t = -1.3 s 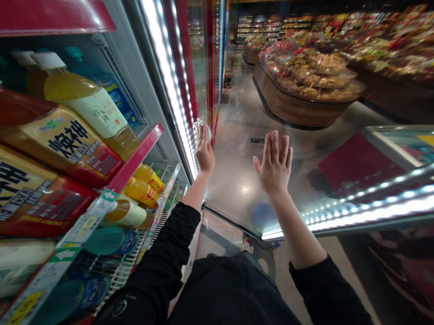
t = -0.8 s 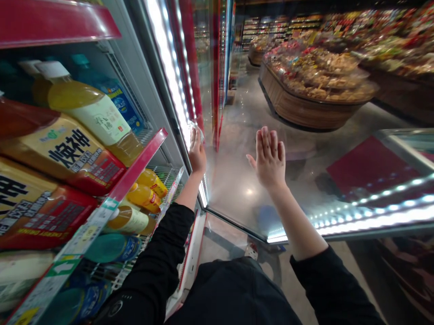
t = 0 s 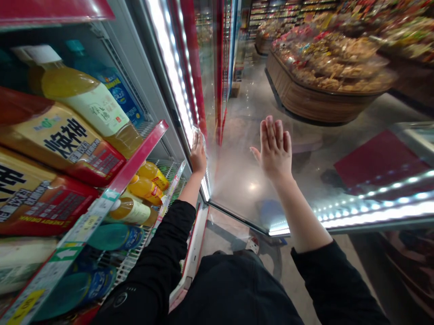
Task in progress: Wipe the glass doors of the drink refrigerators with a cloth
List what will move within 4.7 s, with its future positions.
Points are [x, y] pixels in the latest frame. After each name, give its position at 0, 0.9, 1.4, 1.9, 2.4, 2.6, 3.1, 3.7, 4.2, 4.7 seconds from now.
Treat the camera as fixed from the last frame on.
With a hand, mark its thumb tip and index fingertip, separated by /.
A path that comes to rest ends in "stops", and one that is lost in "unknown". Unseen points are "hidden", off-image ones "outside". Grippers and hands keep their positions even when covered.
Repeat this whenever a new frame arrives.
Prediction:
white wiping cloth: [197, 136] [205, 143] [211, 151] [204, 153] [217, 149] [222, 143] [230, 147] [234, 151] [250, 152] [251, 160]
left hand: [200, 144]/[201, 131] [207, 150]/[208, 138] [213, 157]/[214, 145] [208, 158]/[207, 145] [221, 156]/[222, 144] [224, 154]/[229, 142] [228, 155]/[236, 150] [230, 155]/[242, 148] [242, 158]/[260, 149] [245, 166]/[263, 160]
right hand: [254, 149]/[265, 122] [256, 146]/[266, 117] [257, 144]/[265, 116] [274, 149]/[273, 125] [283, 156]/[294, 131] [284, 155]/[297, 129] [287, 154]/[289, 140] [271, 160]/[269, 144] [274, 161]/[271, 141] [276, 169]/[279, 154]

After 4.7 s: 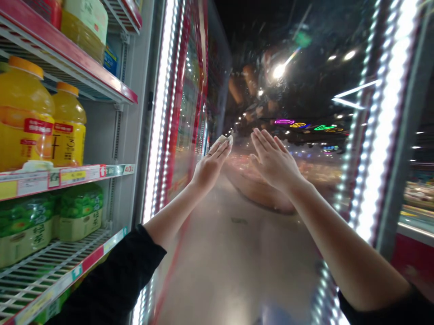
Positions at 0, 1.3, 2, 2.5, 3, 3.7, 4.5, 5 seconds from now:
white wiping cloth: [223, 144] [245, 127] [258, 144] [271, 131] [285, 128] [274, 129] [286, 146] [297, 143]
left hand: [216, 158]/[235, 142] [237, 143]/[258, 126] [244, 155]/[271, 143] [257, 141]/[285, 130] [272, 138]/[299, 128] [260, 139]/[292, 130] [270, 157]/[298, 146] [286, 156]/[310, 144]
right hand: [252, 154]/[249, 130] [271, 179]/[289, 149] [269, 179]/[290, 152] [270, 179]/[290, 153] [270, 179]/[290, 153] [276, 185]/[296, 160] [286, 190]/[316, 167] [301, 192]/[326, 171]

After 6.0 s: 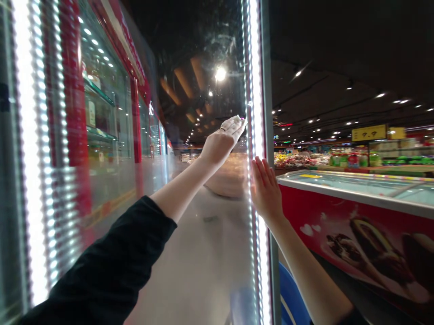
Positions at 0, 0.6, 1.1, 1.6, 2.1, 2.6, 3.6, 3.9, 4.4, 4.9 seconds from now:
white wiping cloth: [234, 126] [244, 133] [242, 146] [239, 149] [226, 135] [210, 132] [166, 136] [164, 150] [163, 148] [155, 147]
left hand: [228, 133]/[251, 118] [244, 143]/[261, 130] [236, 152]/[256, 141] [231, 160]/[251, 147] [221, 147]/[239, 133] [206, 144]/[223, 129] [160, 151]/[178, 133] [153, 163]/[173, 151] [157, 162]/[176, 151] [149, 157]/[155, 150]
right hand: [255, 180]/[257, 161] [259, 179]/[261, 161] [258, 179]/[259, 161] [257, 180]/[259, 161] [252, 179]/[251, 157] [234, 173]/[231, 151] [194, 167]/[188, 143] [188, 165]/[182, 141] [183, 161]/[175, 137] [154, 160]/[150, 151]

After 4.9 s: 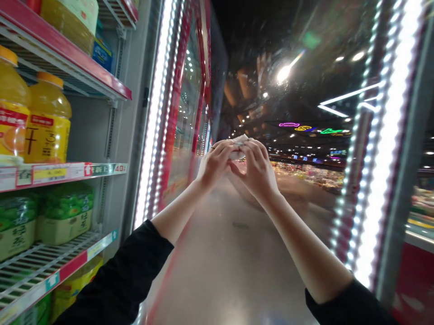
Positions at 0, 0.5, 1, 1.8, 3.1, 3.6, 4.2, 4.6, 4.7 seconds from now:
white wiping cloth: [239, 146] [241, 138] [224, 142] [231, 136] [176, 140] [162, 138] [163, 154] [159, 157] [160, 159]
left hand: [230, 154]/[238, 149] [224, 203]/[217, 167] [209, 207]/[210, 172] [201, 203]/[198, 169] [179, 207]/[178, 171] [180, 208]/[180, 173] [167, 214]/[164, 176] stops
right hand: [236, 159]/[235, 149] [247, 146]/[233, 139] [225, 155]/[220, 139] [234, 146]/[225, 129] [182, 146]/[169, 136] [162, 144]/[153, 134] [163, 160]/[154, 150] [156, 162]/[150, 153] [158, 164]/[152, 154]

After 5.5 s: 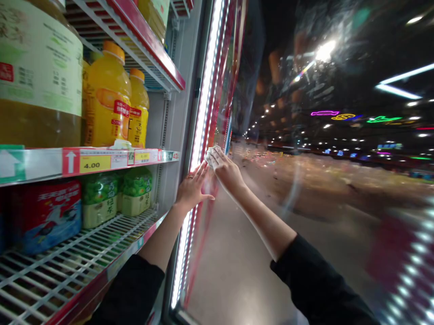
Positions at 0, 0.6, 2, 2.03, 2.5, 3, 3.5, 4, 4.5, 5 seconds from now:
white wiping cloth: [214, 157] [232, 159] [263, 159] [266, 159] [283, 169] [306, 174] [317, 174] [304, 161] [285, 158] [312, 169]
left hand: [211, 197]/[209, 165] [212, 194]/[209, 164] [266, 215]/[272, 182] [266, 215]/[272, 183] [277, 210]/[281, 179] [283, 217]/[290, 183] [292, 215]/[297, 184] [305, 225]/[318, 193] [294, 222]/[303, 190] [310, 229]/[326, 197]
right hand: [215, 163]/[206, 153] [237, 165]/[225, 155] [269, 168]/[257, 153] [273, 168]/[260, 153] [287, 177]/[273, 162] [312, 186]/[300, 168] [322, 186]/[310, 166] [312, 173]/[298, 153] [294, 168]/[278, 154] [318, 179]/[305, 159]

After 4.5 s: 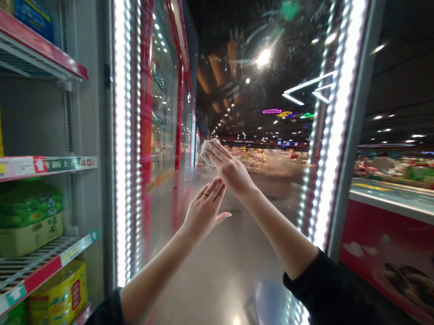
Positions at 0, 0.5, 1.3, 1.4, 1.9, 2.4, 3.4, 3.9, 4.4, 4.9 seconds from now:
white wiping cloth: [210, 152] [232, 159] [284, 150] [279, 149] [284, 156] [300, 171] [293, 189] [303, 195] [295, 194] [281, 185]
left hand: [227, 211]/[226, 181] [240, 214]/[244, 183] [256, 212]/[262, 184] [256, 213]/[262, 185] [256, 213]/[262, 185] [257, 211]/[263, 185] [229, 221]/[234, 196] [227, 225]/[231, 199] stops
right hand: [218, 161]/[204, 149] [238, 168]/[224, 152] [288, 160]/[276, 141] [283, 161]/[271, 143] [288, 167]/[278, 150] [303, 180]/[294, 161] [297, 197]/[288, 179] [304, 204]/[294, 187] [299, 202]/[287, 185] [282, 193]/[272, 175]

